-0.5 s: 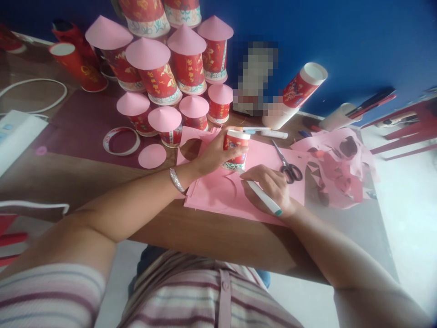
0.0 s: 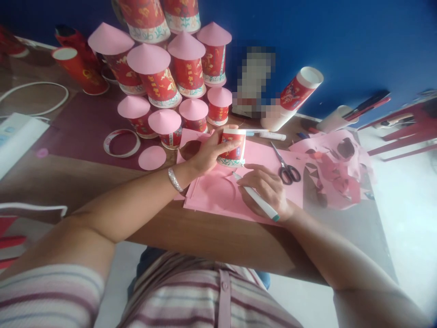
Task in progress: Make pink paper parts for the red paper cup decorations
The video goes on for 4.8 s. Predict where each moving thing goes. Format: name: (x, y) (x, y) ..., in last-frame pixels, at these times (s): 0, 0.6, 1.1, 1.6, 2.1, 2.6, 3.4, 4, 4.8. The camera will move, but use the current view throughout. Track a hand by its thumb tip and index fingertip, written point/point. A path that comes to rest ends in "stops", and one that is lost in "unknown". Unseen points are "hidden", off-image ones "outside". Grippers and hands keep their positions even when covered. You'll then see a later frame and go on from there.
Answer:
small red patterned paper cup: (233, 147) (232, 148) (232, 147) (232, 148) (232, 147) (232, 148) (237, 147) (239, 141) (238, 137)
white marker with teal end: (260, 201) (258, 203) (261, 200) (257, 203) (257, 190) (258, 171) (258, 171) (264, 162) (262, 156)
left hand: (241, 142)/(238, 133) (245, 146)/(237, 136) (241, 141)/(239, 137) (244, 143)/(235, 132) (239, 137)/(236, 132) (239, 138)/(237, 132) (241, 141)/(242, 136) (244, 155)/(245, 135) (257, 166)/(242, 131)
right hand: (240, 184)/(235, 188) (238, 186)/(234, 189) (241, 183)/(236, 185) (237, 188)/(231, 188) (246, 182)/(235, 182) (246, 168)/(241, 169) (250, 166)/(241, 166) (248, 162)/(249, 153) (251, 159)/(249, 151)

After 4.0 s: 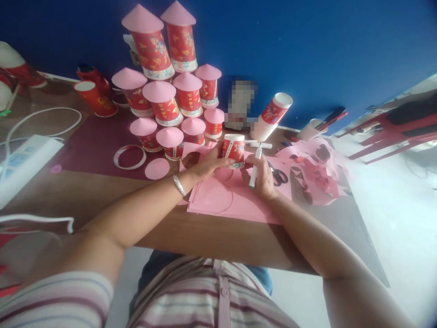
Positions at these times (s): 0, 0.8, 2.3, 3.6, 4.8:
left hand: (238, 161)/(238, 145) (249, 170)/(235, 142) (245, 175)/(238, 140) (244, 171)/(239, 143) (247, 170)/(235, 141)
right hand: (242, 168)/(242, 160) (245, 165)/(243, 159) (237, 172)/(245, 152) (245, 168)/(245, 157) (249, 165)/(248, 157)

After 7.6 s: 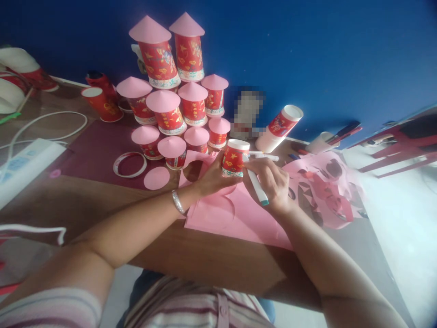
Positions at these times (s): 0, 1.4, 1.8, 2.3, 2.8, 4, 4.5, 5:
white marker with teal end: (255, 182) (265, 180) (267, 187) (246, 188) (246, 185) (247, 188) (252, 187) (254, 186)
right hand: (248, 167)/(240, 167) (253, 165)/(248, 169) (252, 170)/(245, 174) (241, 178)/(232, 177) (246, 173)/(235, 173) (240, 175)/(235, 177) (245, 173)/(238, 172) (247, 170)/(240, 174)

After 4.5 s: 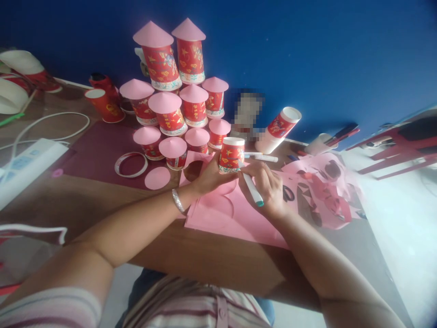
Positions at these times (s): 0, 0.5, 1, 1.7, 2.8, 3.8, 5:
white marker with teal end: (251, 187) (253, 186) (257, 186) (257, 185) (260, 181) (255, 186) (244, 188)
left hand: (247, 174)/(239, 157) (246, 173)/(239, 155) (245, 173)/(238, 157) (244, 174)/(238, 157) (248, 177)/(240, 157) (247, 179)/(240, 159) (249, 184)/(236, 157)

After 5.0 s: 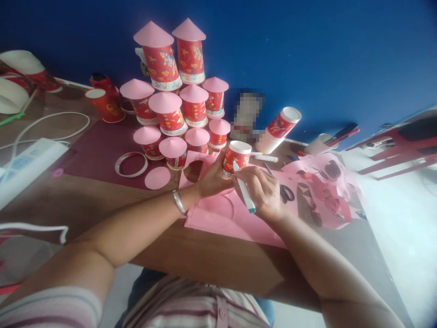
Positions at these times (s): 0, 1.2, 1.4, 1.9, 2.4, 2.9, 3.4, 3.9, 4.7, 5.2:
small red patterned paper cup: (236, 159) (232, 156) (232, 156) (232, 156) (230, 154) (230, 153) (232, 155) (232, 155) (231, 154) (230, 152)
white marker with teal end: (244, 188) (254, 182) (254, 182) (260, 181) (252, 175) (257, 180) (254, 188) (252, 184) (254, 176) (249, 135)
left hand: (249, 184)/(236, 157) (246, 177)/(238, 156) (245, 176)/(238, 156) (246, 175)/(241, 160) (249, 173)/(240, 161) (243, 169)/(237, 157) (245, 174)/(237, 154) (245, 174)/(238, 155) (246, 173)/(238, 156) (242, 169)/(233, 152)
right hand: (240, 179)/(231, 176) (247, 168)/(240, 170) (247, 168)/(241, 170) (253, 170)/(242, 164) (244, 170)/(242, 164) (245, 174)/(240, 159) (243, 173)/(236, 166) (243, 172)/(236, 163) (246, 171)/(239, 164) (246, 138)/(241, 135)

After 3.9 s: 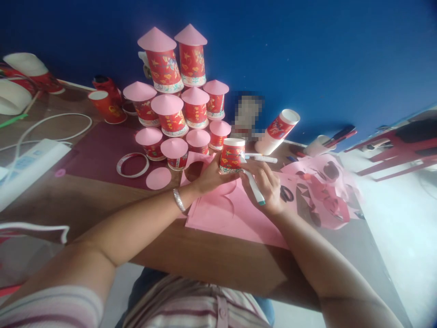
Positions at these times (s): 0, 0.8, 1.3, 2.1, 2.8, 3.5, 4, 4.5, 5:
small red patterned paper cup: (232, 156) (232, 155) (230, 153) (232, 154) (231, 154) (243, 160) (246, 168) (241, 166) (235, 163)
white marker with teal end: (253, 184) (254, 176) (249, 136) (253, 145) (256, 173) (261, 172) (263, 171) (271, 169) (274, 174)
left hand: (245, 175)/(238, 156) (246, 173)/(238, 157) (242, 170)/(233, 152) (245, 173)/(240, 154) (246, 173)/(233, 152) (246, 176)/(239, 155) (251, 187)/(238, 158) (248, 186)/(249, 166) (235, 178)/(249, 170)
right hand: (244, 172)/(237, 163) (247, 171)/(239, 165) (246, 139)/(241, 136) (249, 148)/(242, 141) (241, 174)/(243, 156) (245, 172)/(254, 151) (241, 175)/(259, 149) (256, 171)/(261, 148) (264, 168)/(260, 152)

